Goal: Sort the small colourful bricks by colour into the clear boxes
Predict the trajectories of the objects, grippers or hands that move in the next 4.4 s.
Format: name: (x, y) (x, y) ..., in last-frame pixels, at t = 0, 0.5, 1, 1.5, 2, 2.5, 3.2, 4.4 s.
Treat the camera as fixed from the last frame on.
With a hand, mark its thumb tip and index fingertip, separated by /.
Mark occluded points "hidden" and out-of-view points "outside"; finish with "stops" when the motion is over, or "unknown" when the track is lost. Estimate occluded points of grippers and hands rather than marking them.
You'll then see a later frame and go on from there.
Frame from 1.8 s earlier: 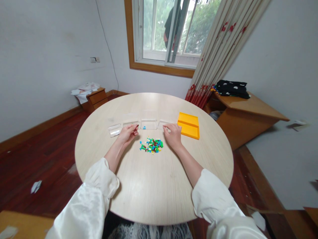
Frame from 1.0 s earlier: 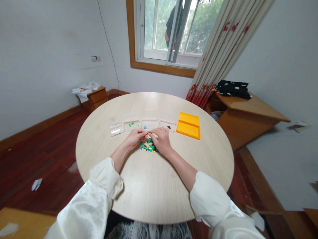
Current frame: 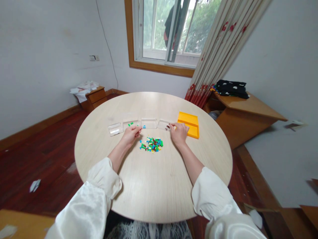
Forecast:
small brown brick: hidden hidden hidden (154, 139) (152, 136) (149, 133) stops
left hand: (144, 127)/(140, 130) (143, 126)/(140, 129) (142, 126)/(140, 129) (142, 125)/(139, 128) (144, 127)/(141, 130) (150, 135)/(150, 135) (149, 133)/(146, 131) (149, 133)/(147, 131)
right hand: (171, 124)/(170, 126) (171, 123)/(170, 127) (159, 133)/(158, 134) (155, 143)/(153, 142) (153, 136)/(153, 138) (149, 134)/(149, 136) stops

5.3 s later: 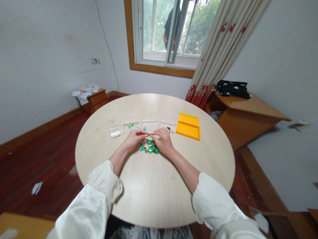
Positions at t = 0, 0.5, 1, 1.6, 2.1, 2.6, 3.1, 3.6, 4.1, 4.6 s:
small brown brick: (149, 135) (149, 135) (160, 126) (168, 126) (168, 126) (168, 128) (167, 129) hidden hidden hidden
left hand: (149, 137)/(148, 135) (150, 137)/(147, 135) (148, 133)/(146, 132) (147, 133)/(146, 132) (147, 133)/(145, 132) (147, 133)/(145, 132) (146, 133)/(145, 131) stops
right hand: (151, 135)/(150, 136) (150, 136)/(149, 135) (163, 127)/(162, 129) (170, 126)/(170, 129) (170, 126)/(170, 129) (170, 126)/(170, 130) (170, 126)/(169, 130) (155, 140)/(154, 141) stops

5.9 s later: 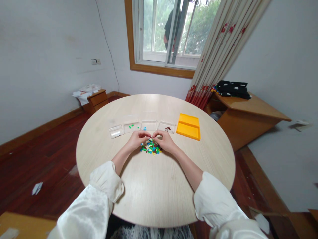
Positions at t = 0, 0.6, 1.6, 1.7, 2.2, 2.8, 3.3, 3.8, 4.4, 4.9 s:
small brown brick: (152, 137) (150, 137) (151, 137) (151, 136) (150, 137) (168, 125) hidden hidden hidden hidden
small brown brick: hidden hidden hidden hidden hidden hidden hidden (154, 145) (153, 146) (151, 138)
left hand: (150, 139)/(151, 138) (150, 138)/(149, 137) (151, 138)/(149, 138) (151, 138)/(149, 138) (151, 138)/(149, 138) (148, 133)/(145, 134) (145, 130)/(143, 132) (141, 129)/(140, 135) (141, 129)/(140, 135) (151, 135)/(149, 139)
right hand: (154, 138)/(153, 139) (150, 139)/(151, 139) (151, 138)/(151, 139) (152, 137)/(151, 138) (151, 137)/(151, 139) (169, 126)/(168, 128) (156, 140)/(155, 142) (157, 147)/(154, 148) (157, 147)/(153, 148) (156, 141)/(153, 141)

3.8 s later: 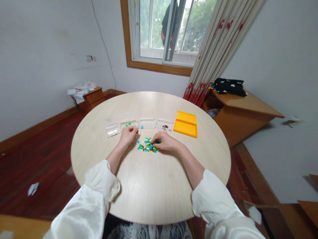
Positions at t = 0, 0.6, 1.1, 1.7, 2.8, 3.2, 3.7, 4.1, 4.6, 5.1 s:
small brown brick: (151, 143) (151, 144) (148, 136) (148, 135) (148, 134) (148, 134) (158, 127) (167, 122) (167, 124) (166, 125)
left hand: (138, 127)/(137, 133) (138, 127)/(137, 134) (148, 133)/(146, 137) (148, 135)/(148, 138) (149, 134)/(147, 138) (148, 134)/(146, 138) (144, 129)/(142, 133) (139, 127)/(138, 131) stops
right hand: (154, 145)/(151, 146) (155, 145)/(150, 146) (153, 139)/(150, 139) (149, 137)/(148, 136) (149, 135)/(149, 137) (150, 134)/(150, 137) (159, 127)/(158, 129) (169, 123)/(169, 125) (169, 124)/(168, 126) (168, 125)/(166, 127)

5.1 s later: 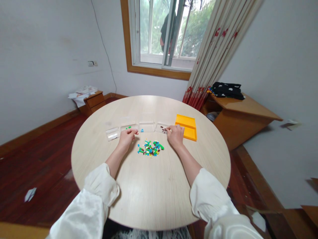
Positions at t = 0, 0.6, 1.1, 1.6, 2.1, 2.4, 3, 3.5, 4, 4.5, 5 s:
small brown brick: hidden (143, 150) (142, 149) (145, 140) (146, 138) (145, 137) (144, 136) (144, 135) (144, 134) stops
left hand: (138, 130)/(137, 134) (135, 130)/(133, 134) (137, 131)/(134, 136) (145, 136)/(144, 138) (146, 140)/(146, 139) (146, 138)/(146, 137) (146, 136)/(145, 138) (146, 136)/(145, 136) (146, 136)/(146, 136) (143, 133)/(144, 133) (144, 134)/(143, 133)
right hand: (167, 129)/(166, 130) (144, 151)/(142, 152) (143, 150)/(143, 152) (147, 141)/(146, 142) (147, 139)/(146, 140) (148, 138)/(147, 139) stops

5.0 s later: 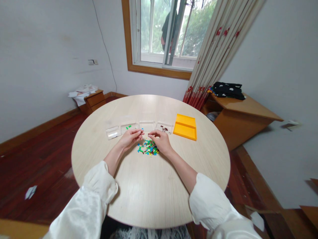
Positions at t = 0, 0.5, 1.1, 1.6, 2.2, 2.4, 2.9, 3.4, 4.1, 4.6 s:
small brown brick: (143, 131) (143, 131) (145, 133) (146, 134) (146, 136) (146, 136) (146, 135) (154, 130) (170, 126) hidden
right hand: (149, 135)/(148, 136) (149, 135)/(150, 137) (147, 136)/(145, 135) (147, 137)/(145, 138) (146, 136)/(146, 138) (146, 136)/(146, 136) (146, 138)/(143, 136) (154, 130)/(153, 131) (171, 125)/(169, 127) (173, 124)/(172, 127)

